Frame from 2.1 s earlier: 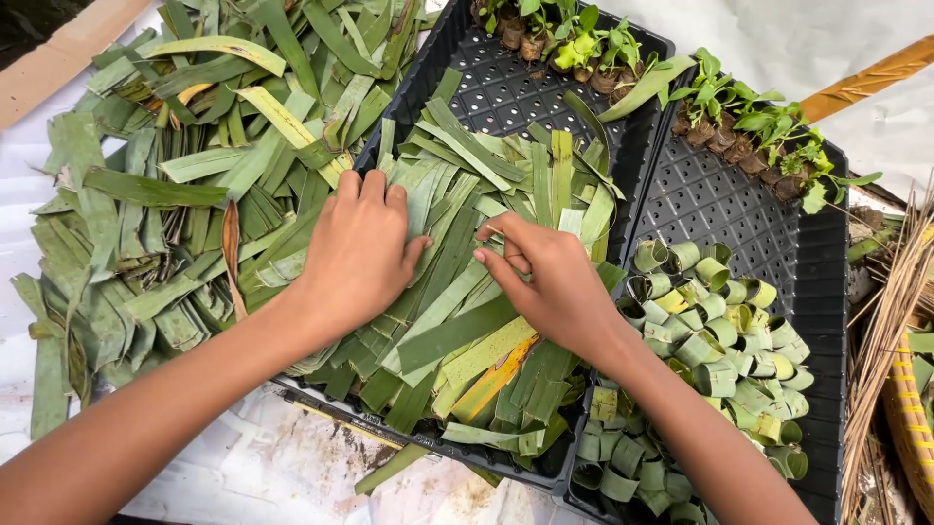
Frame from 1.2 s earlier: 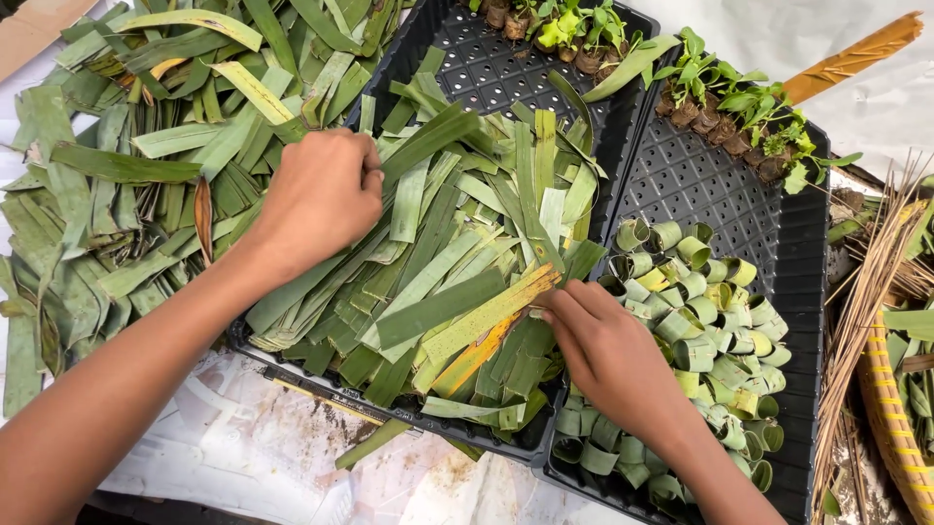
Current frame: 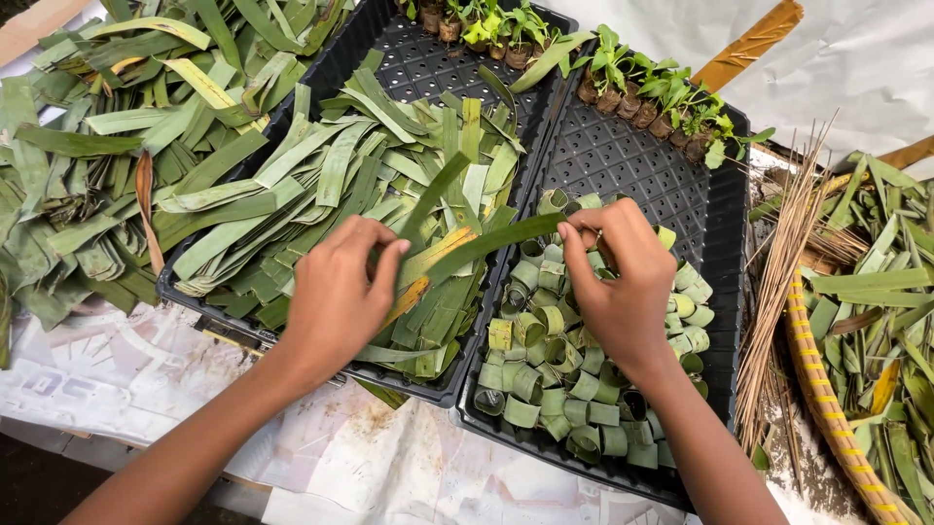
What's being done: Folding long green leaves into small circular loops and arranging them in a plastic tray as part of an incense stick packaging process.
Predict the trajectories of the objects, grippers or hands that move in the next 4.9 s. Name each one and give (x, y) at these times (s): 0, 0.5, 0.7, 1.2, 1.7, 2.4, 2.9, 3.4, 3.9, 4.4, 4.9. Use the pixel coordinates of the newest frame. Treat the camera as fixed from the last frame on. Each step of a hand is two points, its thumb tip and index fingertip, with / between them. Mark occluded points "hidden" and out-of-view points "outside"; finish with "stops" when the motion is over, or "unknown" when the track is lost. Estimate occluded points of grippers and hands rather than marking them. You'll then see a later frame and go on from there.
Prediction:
green leaf strip: (489, 245) (571, 290) (601, 319) (598, 300) (591, 275) (621, 289) (636, 285) (632, 284) (625, 282) (608, 270) (618, 281)
green leaf strip: (433, 197) (419, 241) stops
left hand: (402, 247)/(399, 256) (552, 303)/(551, 311) (610, 311)/(601, 319) (609, 288)/(625, 286) (578, 260)/(606, 244) (594, 281)/(634, 251) (604, 294)/(631, 291) (603, 291)/(628, 289) (602, 292)/(618, 285) (594, 279)/(601, 277) (602, 292)/(615, 292)
right hand: (567, 221)/(564, 232) (639, 277)/(631, 278) (626, 315)/(624, 298) (650, 294)/(647, 274) (575, 334)/(598, 286) (614, 299)/(626, 311) (621, 294)/(634, 305) (616, 296)/(629, 308) (623, 292)/(624, 305) (616, 297)/(601, 309) (617, 305)/(608, 334)

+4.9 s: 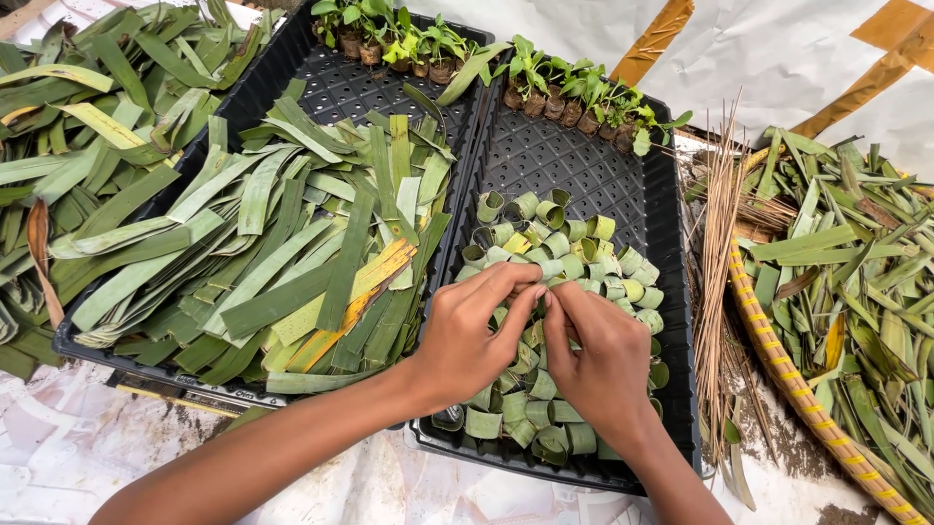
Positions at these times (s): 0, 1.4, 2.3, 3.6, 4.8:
green leaf strip: (549, 271) (543, 270) (542, 272) (544, 266) (527, 281)
left hand: (534, 284)/(545, 281) (532, 271)/(538, 283) (538, 289)/(531, 287) (537, 282)/(542, 278) (508, 277)/(517, 276)
right hand: (554, 296)/(550, 327) (563, 298)/(557, 315) (556, 296)/(556, 315) (571, 301)/(575, 314) (562, 288)/(558, 296)

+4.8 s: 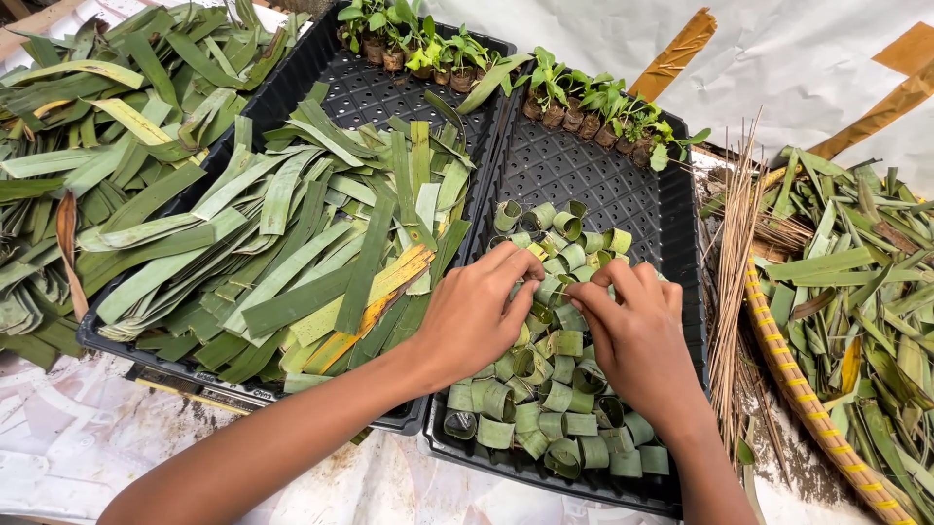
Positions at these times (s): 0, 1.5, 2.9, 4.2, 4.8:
green leaf strip: (365, 262) (347, 266) (529, 326) (570, 306) (587, 311)
left hand: (528, 284)/(537, 283) (358, 295)/(363, 254) (531, 322)/(541, 315) (562, 296)/(572, 289) (561, 304)/(585, 279)
right hand: (580, 297)/(576, 305) (487, 280)/(484, 275) (565, 286)/(547, 300) (555, 350)/(573, 306) (590, 326)/(595, 327)

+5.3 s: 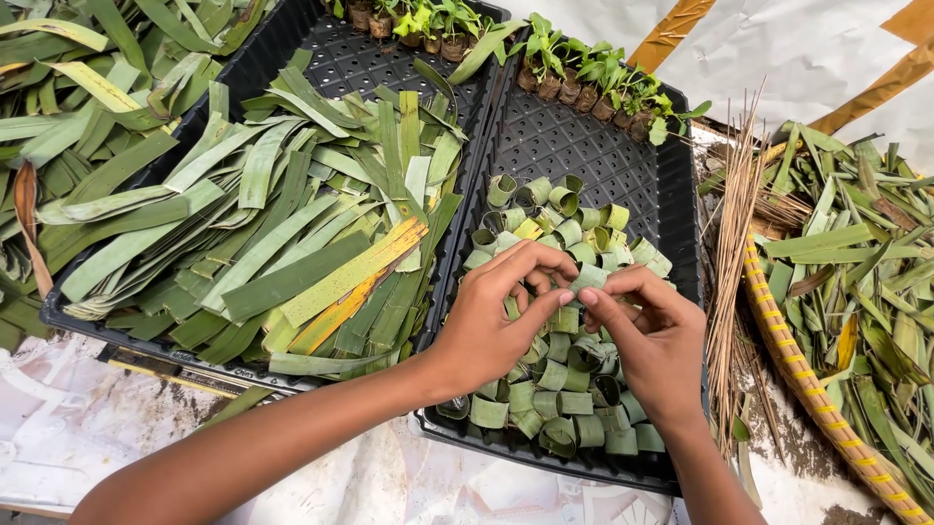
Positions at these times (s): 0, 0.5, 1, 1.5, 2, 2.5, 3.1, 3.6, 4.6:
green leaf strip: (590, 280) (557, 264) (556, 273) (544, 263) (558, 268) (565, 269) (588, 279) (574, 263) (571, 269)
thin wooden stick: hidden hidden hidden (646, 257) (633, 319) (618, 333) (620, 343) (621, 324) (586, 291)
left hand: (564, 288)/(576, 273) (543, 278)/(554, 273) (546, 285)/(553, 281) (531, 275)/(542, 272) (547, 278)/(552, 272) (560, 285)/(560, 277) (572, 301)/(577, 288) (561, 277)/(564, 269) (562, 269)/(565, 276)
right hand: (585, 292)/(595, 304) (564, 298)/(587, 291) (566, 304)/(578, 292) (600, 283)/(597, 276) (586, 299)/(591, 295) (580, 308)/(590, 308) (583, 309)/(593, 310) (591, 302)/(595, 304) (590, 299)/(574, 300)

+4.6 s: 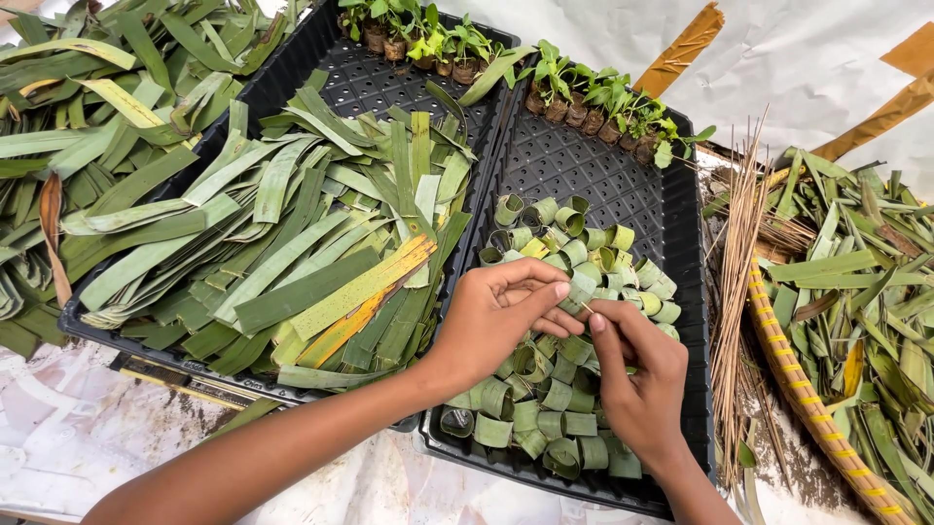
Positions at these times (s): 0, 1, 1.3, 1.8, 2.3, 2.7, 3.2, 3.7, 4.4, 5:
green leaf strip: (578, 290) (573, 294) (570, 295) (570, 294) (575, 295) (572, 288) (578, 302) (572, 285) (563, 273) hidden
left hand: (569, 290)/(572, 296) (565, 314)/(577, 307) (559, 308)/(564, 311) (560, 310)/(564, 313) (571, 309)/(574, 300) (571, 298)/(568, 301) (572, 315)/(569, 307) (566, 304)/(550, 314) (553, 298)/(559, 269) (541, 323)/(551, 313)
right hand: (596, 320)/(580, 321) (582, 316)/(580, 338) (576, 316)/(573, 338) (577, 317)/(573, 334) (586, 318)/(583, 337) (585, 313)/(582, 334) (604, 311)/(595, 303) (569, 332)/(569, 378) (583, 317)/(569, 287) (585, 313)/(571, 332)

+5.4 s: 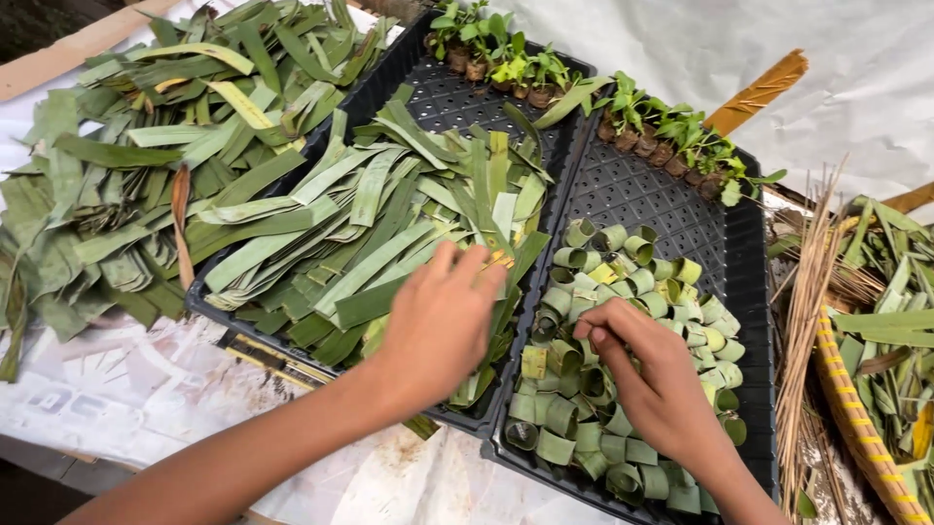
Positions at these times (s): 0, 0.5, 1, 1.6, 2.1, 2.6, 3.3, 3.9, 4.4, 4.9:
wide dark green leaf strip: (372, 302) (433, 255) (467, 266) (554, 333) (645, 350) (647, 335) (647, 333) (677, 331) (670, 335) (643, 317)
left hand: (457, 303)/(495, 284) (386, 284)/(401, 270) (424, 272)/(441, 279) (549, 313)/(571, 323) (643, 349)/(653, 342) (632, 308)/(670, 313) (654, 327)/(671, 317) (643, 326)/(652, 315) (671, 348)/(671, 338) (650, 318)/(649, 316)
right hand: (599, 327)/(581, 343) (483, 299)/(485, 314) (501, 265)/(495, 247) (569, 332)/(571, 320) (693, 355)/(700, 330) (657, 357)/(670, 336) (669, 356)/(677, 359) (690, 348)/(697, 348) (684, 348)/(688, 355) (694, 350)/(681, 338)

